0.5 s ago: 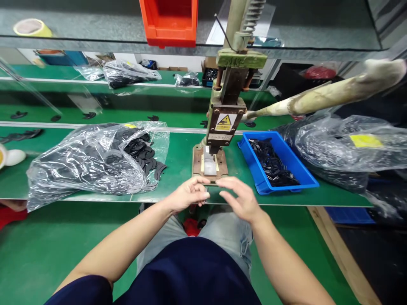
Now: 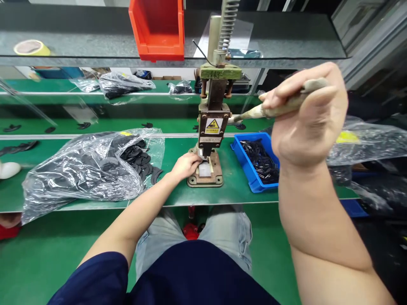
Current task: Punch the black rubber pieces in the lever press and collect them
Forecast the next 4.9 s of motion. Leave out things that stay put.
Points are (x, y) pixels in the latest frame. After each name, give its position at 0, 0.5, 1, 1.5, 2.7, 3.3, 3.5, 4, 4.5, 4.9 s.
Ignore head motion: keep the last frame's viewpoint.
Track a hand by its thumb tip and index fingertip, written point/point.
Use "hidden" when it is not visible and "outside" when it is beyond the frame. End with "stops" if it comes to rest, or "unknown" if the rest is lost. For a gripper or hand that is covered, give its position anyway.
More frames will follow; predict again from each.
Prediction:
tape-wrapped press lever: (283, 103) (244, 150) (243, 149) (242, 148) (241, 148) (242, 145) (242, 145) (243, 148) stops
black crescent piece: hidden (156, 174) (154, 169) (165, 169) (198, 156) (201, 159) stops
black crescent piece: hidden hidden hidden hidden hidden (144, 185) (142, 187) (161, 159) (187, 157) (192, 154)
left hand: (200, 161)/(203, 162) (199, 163)/(202, 160) (156, 175)/(151, 173) (168, 172)/(165, 174) (206, 158)/(200, 158) (143, 179)/(143, 175) (142, 192)/(145, 182) (165, 164)/(160, 165) (191, 161)/(183, 162) (197, 157)/(191, 161)
right hand: (339, 85)/(284, 85) (239, 178)/(243, 183) (240, 176)/(245, 182) (239, 176)/(243, 181) (241, 177)/(245, 181) (239, 176)/(247, 179) (240, 176)/(247, 178) (239, 174)/(244, 179) stops

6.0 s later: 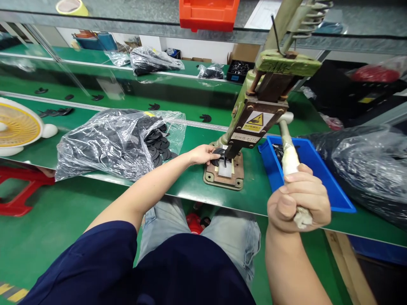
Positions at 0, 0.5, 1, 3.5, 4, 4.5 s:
tape-wrapped press lever: (291, 159) (316, 155) outside stops
black crescent piece: (225, 159) (225, 159) (225, 174) hidden hidden hidden
black crescent piece: (218, 152) (218, 154) (214, 174) hidden hidden hidden
left hand: (223, 158)/(216, 158) (224, 158)/(217, 161) (219, 175)/(208, 177) (207, 161)/(202, 165) stops
right hand: (286, 195)/(288, 202) (319, 187)/(336, 173) (227, 187)/(230, 175) unknown

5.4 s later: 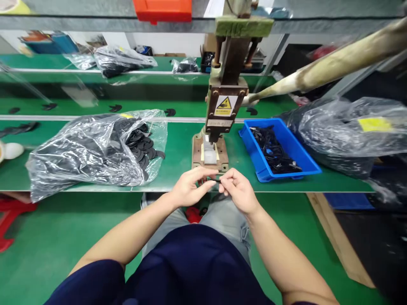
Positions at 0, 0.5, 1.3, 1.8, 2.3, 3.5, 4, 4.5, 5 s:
tape-wrapped press lever: (324, 70) (324, 70) (332, 70) (260, 132) (258, 132) (261, 134) (262, 133) (258, 130) (254, 129)
narrow black strip: (214, 179) (209, 187) (208, 144) (208, 145) hidden hidden hidden hidden hidden
black crescent piece: hidden hidden hidden (160, 153) (160, 152) (198, 145) (206, 144) stops
left hand: (213, 185)/(218, 174) (209, 191)/(212, 181) (203, 149)/(208, 148) (204, 149)/(209, 148) (157, 157)/(163, 151) (203, 141)/(196, 145) (213, 146)/(208, 145) (207, 151)/(208, 151) (137, 176)/(145, 166)

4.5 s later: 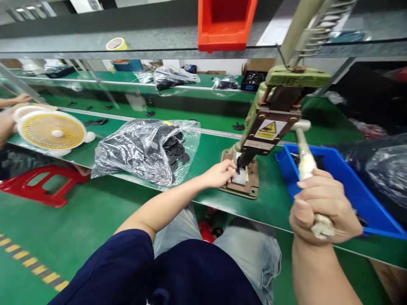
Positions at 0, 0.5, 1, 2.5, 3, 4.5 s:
tape-wrapped press lever: (307, 165) (304, 163) (305, 165) (309, 168) (308, 168) outside
black crescent piece: (237, 167) (238, 166) (238, 166) (238, 166) (238, 166) (240, 187)
black crescent piece: hidden (169, 175) (170, 170) (232, 163) (231, 163) (228, 181)
left hand: (236, 171)/(236, 171) (165, 179)/(173, 171) (165, 177)/(170, 170) (238, 163)/(230, 165) (236, 164)/(228, 165) (237, 184)/(224, 184)
right hand: (292, 197)/(300, 209) (294, 199)/(301, 206) (293, 196)/(300, 207) (295, 199)/(302, 210) (295, 198)/(301, 210) (233, 191)/(236, 186)

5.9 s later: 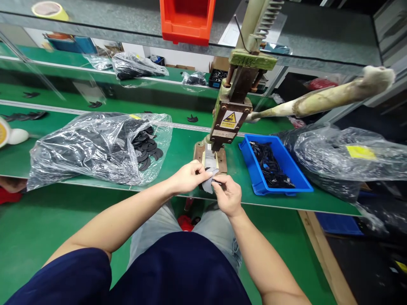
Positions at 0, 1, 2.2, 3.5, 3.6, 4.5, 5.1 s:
narrow black strip: (216, 180) (237, 167) hidden hidden hidden hidden hidden
black crescent piece: (212, 179) (230, 169) hidden hidden hidden hidden hidden
black crescent piece: (208, 180) (227, 169) hidden hidden hidden hidden hidden
narrow black strip: hidden hidden hidden (234, 184) (223, 191) (208, 194) (208, 152)
left hand: (212, 174)/(200, 179) (198, 159)/(192, 164) (189, 157)/(185, 161) (215, 184)/(220, 173) (220, 196)/(230, 188) (205, 200)/(211, 194) (204, 156)/(208, 156)
right hand: (213, 185)/(212, 179) (240, 170)/(238, 166) (265, 146)/(269, 145) (236, 189)/(231, 198) (224, 197)/(222, 209) (215, 201)/(209, 195) outside/(321, 85)

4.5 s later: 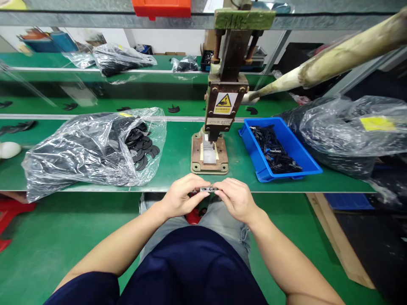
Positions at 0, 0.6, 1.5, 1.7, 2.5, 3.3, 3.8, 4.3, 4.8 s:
tape-wrapped press lever: (324, 66) (347, 58) (257, 129) (257, 129) (257, 130) (260, 131) (261, 132) (259, 128) (258, 129)
narrow black strip: (209, 189) (206, 144) hidden hidden hidden hidden hidden hidden hidden
black crescent piece: hidden hidden (151, 147) (150, 148) (156, 144) (196, 140) (207, 141) stops
left hand: (206, 195)/(211, 188) (202, 148)/(206, 147) (151, 148)/(157, 143) (150, 149)/(158, 145) (157, 146)/(162, 145) (200, 142)/(193, 146) (210, 145)/(206, 146) (209, 151)/(210, 148) (141, 139)/(142, 133)

